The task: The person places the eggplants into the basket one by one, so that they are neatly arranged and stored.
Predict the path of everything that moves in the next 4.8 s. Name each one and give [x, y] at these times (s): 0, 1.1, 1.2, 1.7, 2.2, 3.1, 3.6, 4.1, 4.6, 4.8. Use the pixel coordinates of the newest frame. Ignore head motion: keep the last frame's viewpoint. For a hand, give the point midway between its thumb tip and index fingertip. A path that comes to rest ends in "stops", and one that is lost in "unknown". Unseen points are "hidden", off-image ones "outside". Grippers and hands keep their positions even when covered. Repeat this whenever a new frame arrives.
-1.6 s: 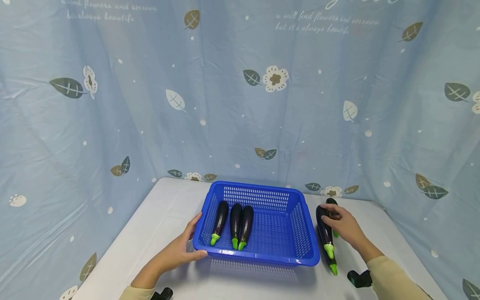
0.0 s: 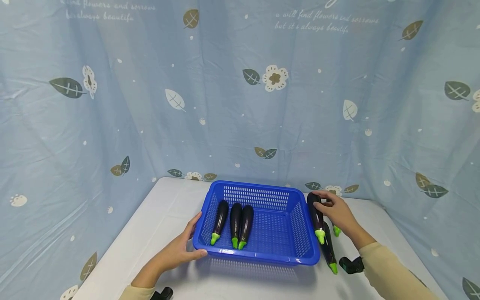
purple eggplant with light green stem: [317, 217] [300, 214] [299, 214] [293, 210] [284, 212] [273, 214] [270, 215] [264, 222] [261, 227] [259, 228]
right hand: [314, 199] [297, 195] [296, 195] [290, 193] [281, 194] [269, 198] [266, 200] [259, 206] [258, 212] [258, 214]

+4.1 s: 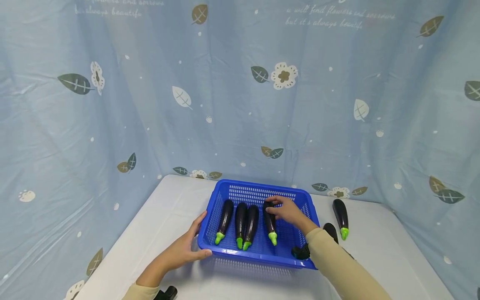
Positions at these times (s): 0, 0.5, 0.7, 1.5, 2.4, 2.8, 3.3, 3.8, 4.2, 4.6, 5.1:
right hand: [265, 207] [264, 213] [264, 215] [264, 214] [274, 205] [281, 205] [288, 202] [298, 200] [306, 202] [312, 204] [321, 212]

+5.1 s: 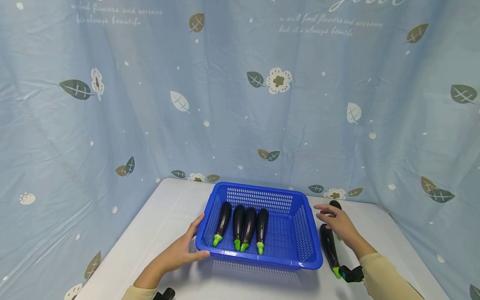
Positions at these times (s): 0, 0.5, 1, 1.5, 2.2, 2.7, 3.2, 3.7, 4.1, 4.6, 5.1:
purple eggplant with green stem: [329, 248] [329, 248] [329, 248] [329, 248] [328, 248] [326, 247] [327, 244] [326, 240] [326, 237] [324, 230] [323, 225]
right hand: [317, 213] [324, 221] [329, 227] [326, 233] [325, 234] [326, 233] [327, 230] [326, 227] [325, 223] [324, 216] [323, 212]

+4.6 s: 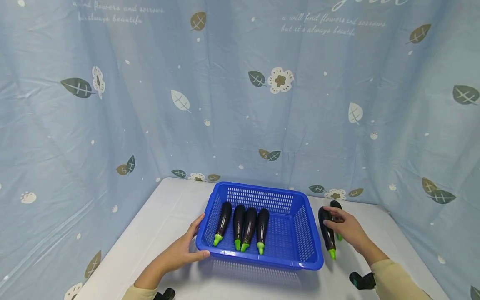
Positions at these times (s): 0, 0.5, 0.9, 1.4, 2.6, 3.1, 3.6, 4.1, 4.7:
purple eggplant with green stem: [327, 232] [326, 226] [324, 223] [321, 218] [304, 214] [295, 213] [286, 217] [282, 221] [277, 228]
right hand: [325, 217] [324, 212] [321, 208] [318, 204] [301, 198] [291, 197] [281, 202] [276, 208] [272, 215]

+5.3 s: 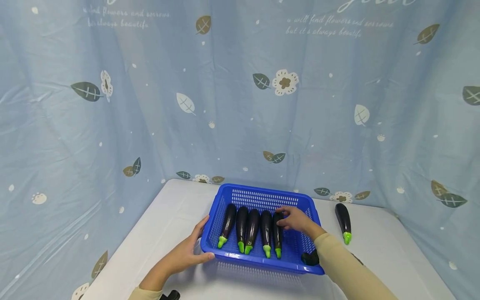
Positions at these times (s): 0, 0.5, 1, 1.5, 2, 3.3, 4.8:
right hand: [276, 220] [280, 215] [284, 208] [292, 203] [299, 201] [322, 208] [342, 215]

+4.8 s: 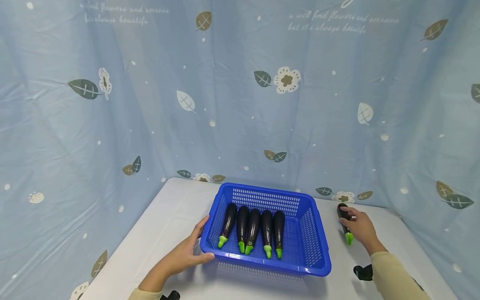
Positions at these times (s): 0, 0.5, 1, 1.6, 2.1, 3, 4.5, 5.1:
purple eggplant with green stem: [346, 223] [345, 222] [345, 223] [345, 224] [345, 224] [343, 218] [337, 214] [334, 209]
right hand: [344, 216] [346, 217] [344, 218] [344, 221] [345, 221] [344, 214] [337, 209] [335, 205]

